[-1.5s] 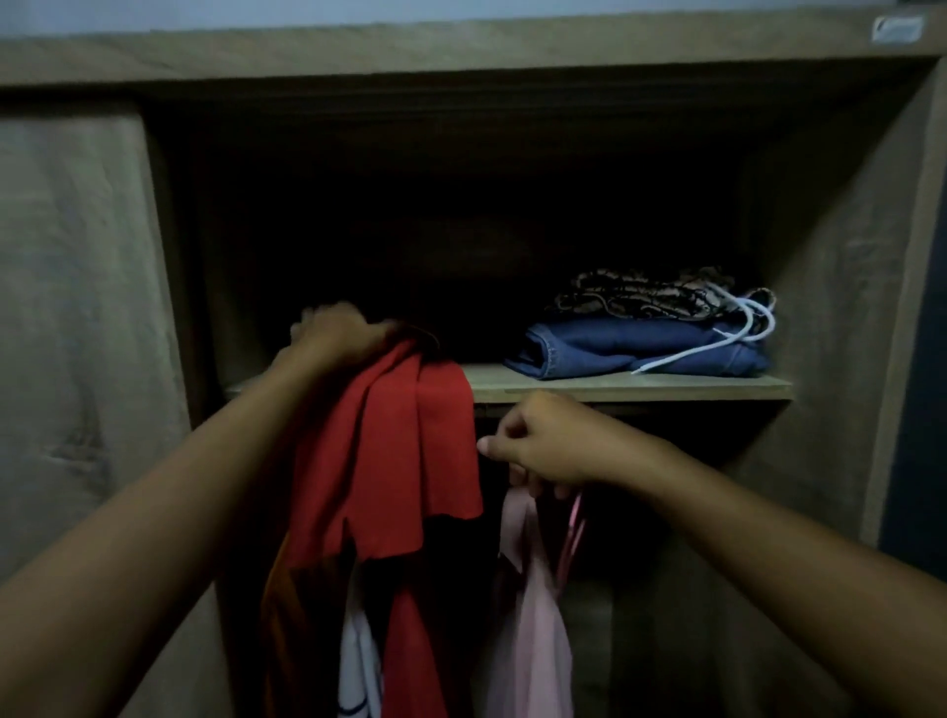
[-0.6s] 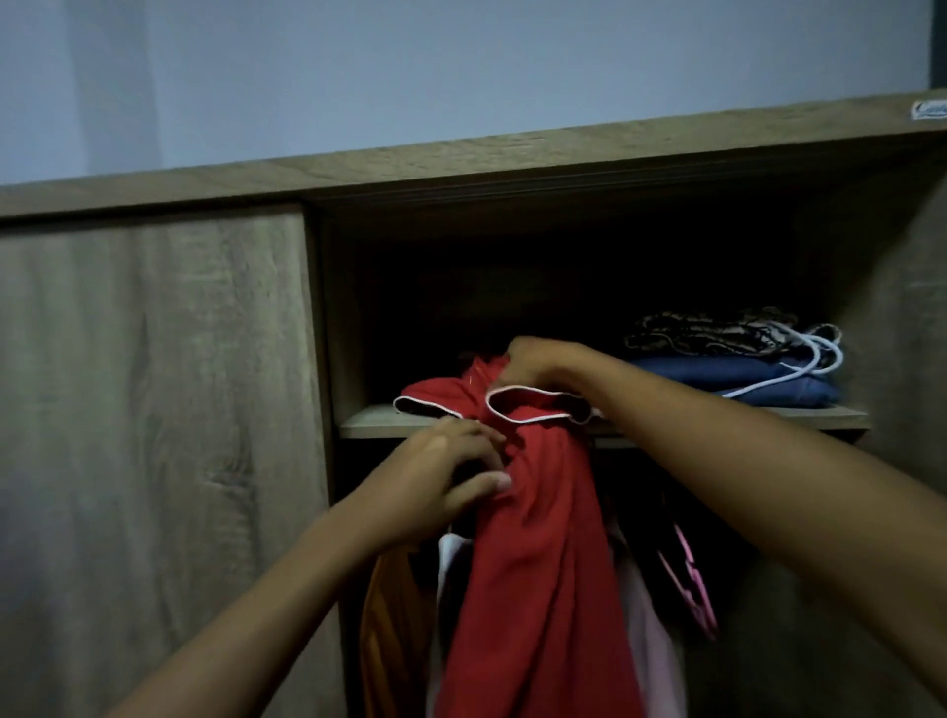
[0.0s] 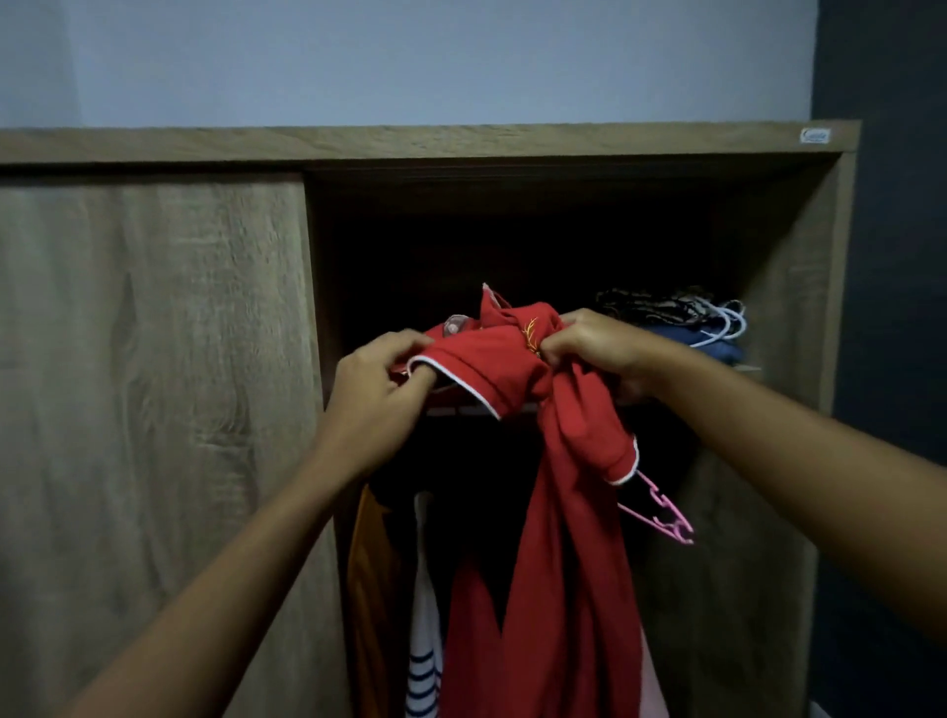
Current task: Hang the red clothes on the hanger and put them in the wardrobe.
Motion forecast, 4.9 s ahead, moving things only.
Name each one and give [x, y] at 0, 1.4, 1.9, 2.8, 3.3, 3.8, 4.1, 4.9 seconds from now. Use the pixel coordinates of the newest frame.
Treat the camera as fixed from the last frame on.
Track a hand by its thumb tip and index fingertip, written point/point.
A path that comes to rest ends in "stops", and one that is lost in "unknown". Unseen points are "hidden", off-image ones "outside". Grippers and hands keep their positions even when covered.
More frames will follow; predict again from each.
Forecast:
red polo shirt: [555, 459] [560, 599] [472, 676] [537, 664] [560, 621] [558, 608] [558, 622] [598, 682]
pink plastic hanger: [651, 503] [651, 503] [651, 503] [651, 503] [627, 500] [637, 492] [664, 509] [733, 391]
left hand: [432, 360]/[447, 354] [480, 513]/[491, 512] [499, 418]/[505, 406] [513, 456]/[520, 468] [555, 453]/[544, 474] [545, 446]/[533, 467] [560, 441]/[555, 463] [620, 417]/[597, 434]
right hand: [553, 370]/[545, 365] [589, 479]/[554, 437] [518, 493]/[523, 457] [600, 461]/[615, 494] [607, 469]/[625, 477] [621, 470]/[623, 472] [654, 522]/[659, 521] [806, 362]/[727, 383]

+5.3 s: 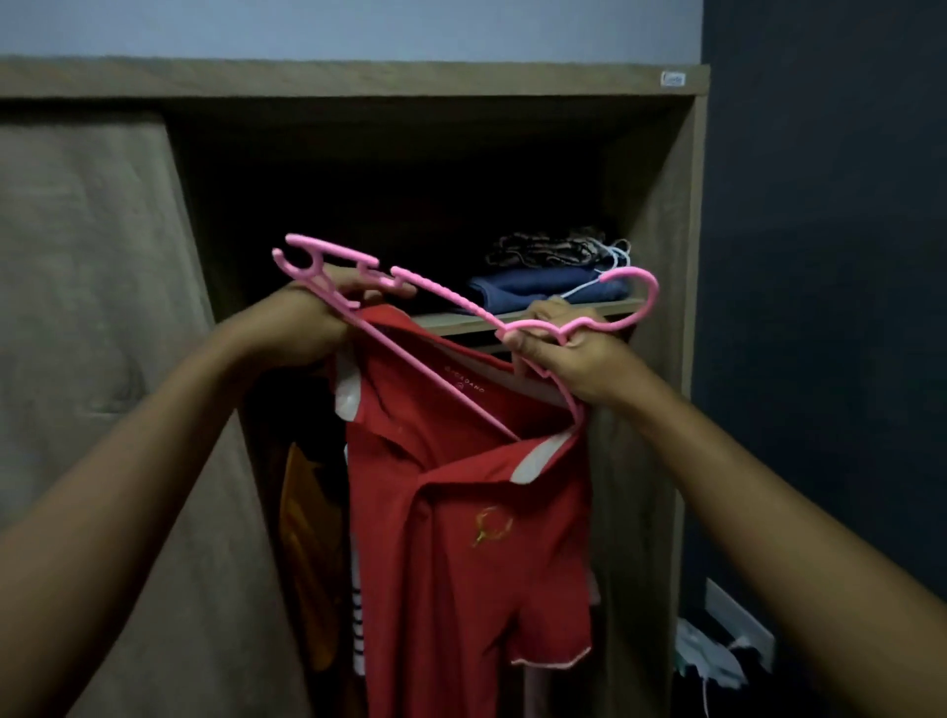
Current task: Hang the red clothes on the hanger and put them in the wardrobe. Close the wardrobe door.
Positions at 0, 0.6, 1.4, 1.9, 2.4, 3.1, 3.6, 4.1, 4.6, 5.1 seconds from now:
red polo shirt: [466, 533] [496, 549] [484, 562] [508, 568] [717, 573] [651, 560] [597, 589] [577, 524] [589, 534] [565, 531]
pink plastic hanger: [481, 348] [484, 394] [486, 373] [500, 376] [615, 406] [623, 420] [601, 376] [568, 360] [566, 370] [574, 372]
light pink collared shirt: hidden hidden hidden hidden [482, 522] [499, 534] [488, 529] [509, 542] [520, 541] [500, 540]
left hand: [388, 322]/[424, 302] [386, 356]/[377, 381] [428, 362]/[393, 389] [445, 375]/[433, 405] [514, 409]/[517, 408] [498, 458]/[482, 431] [460, 458]/[450, 459] [490, 456]/[472, 459] [506, 454]/[487, 458] [498, 456]/[483, 453]
right hand: [502, 332]/[517, 364] [475, 402]/[505, 389] [490, 278]/[493, 291] [589, 370]/[615, 399] [671, 388]/[692, 410] [642, 424]/[640, 437] [591, 406]/[593, 422] [569, 388]/[565, 403] [565, 401]/[570, 417] [564, 418]/[573, 402]

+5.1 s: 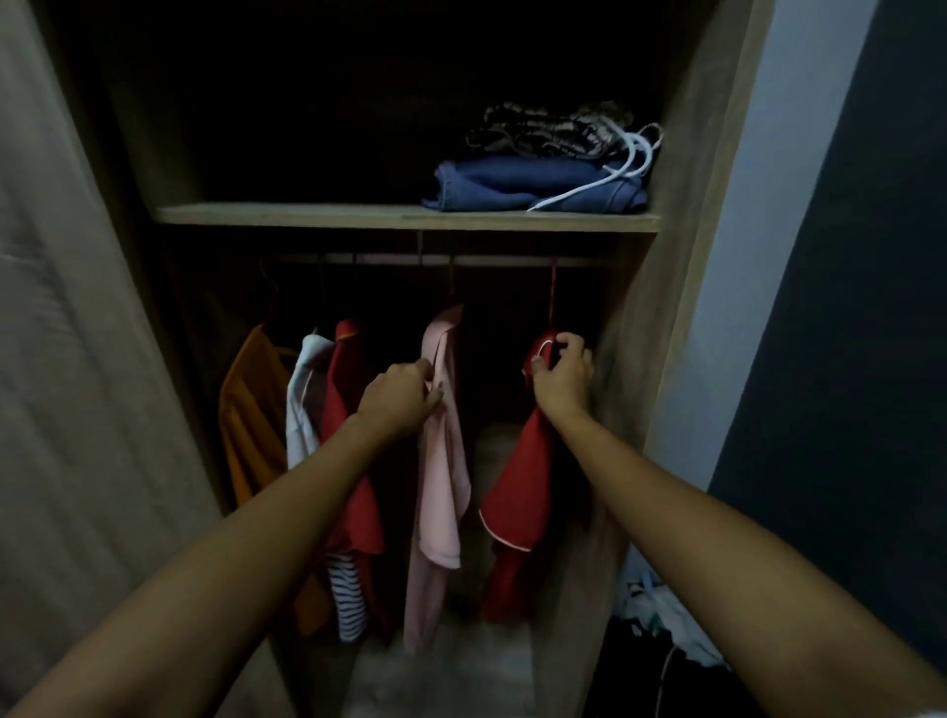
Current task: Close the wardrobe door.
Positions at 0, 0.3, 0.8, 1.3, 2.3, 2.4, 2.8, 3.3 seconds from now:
pink plastic hanger: [552, 308] [531, 306] hidden hidden hidden hidden hidden hidden
wooden sliding wardrobe door: [81, 385] [81, 385] outside outside [344, 416] [379, 417] [425, 419] [432, 417]
light pink collared shirt: [438, 474] [420, 458] [420, 458] [420, 458] hidden hidden hidden hidden
left hand: [439, 387]/[427, 380] [327, 356]/[318, 331] [133, 382]/[103, 340] [149, 385]/[120, 346] [481, 419]/[471, 371] [514, 423]/[506, 374] [559, 423]/[551, 375] [632, 458]/[633, 404]
right hand: [536, 361]/[555, 345] [412, 418]/[416, 412] [227, 588]/[233, 614] [219, 587]/[233, 603] [502, 617]/[504, 627] [530, 617]/[532, 624] [577, 617]/[577, 621] [650, 608]/[652, 619]

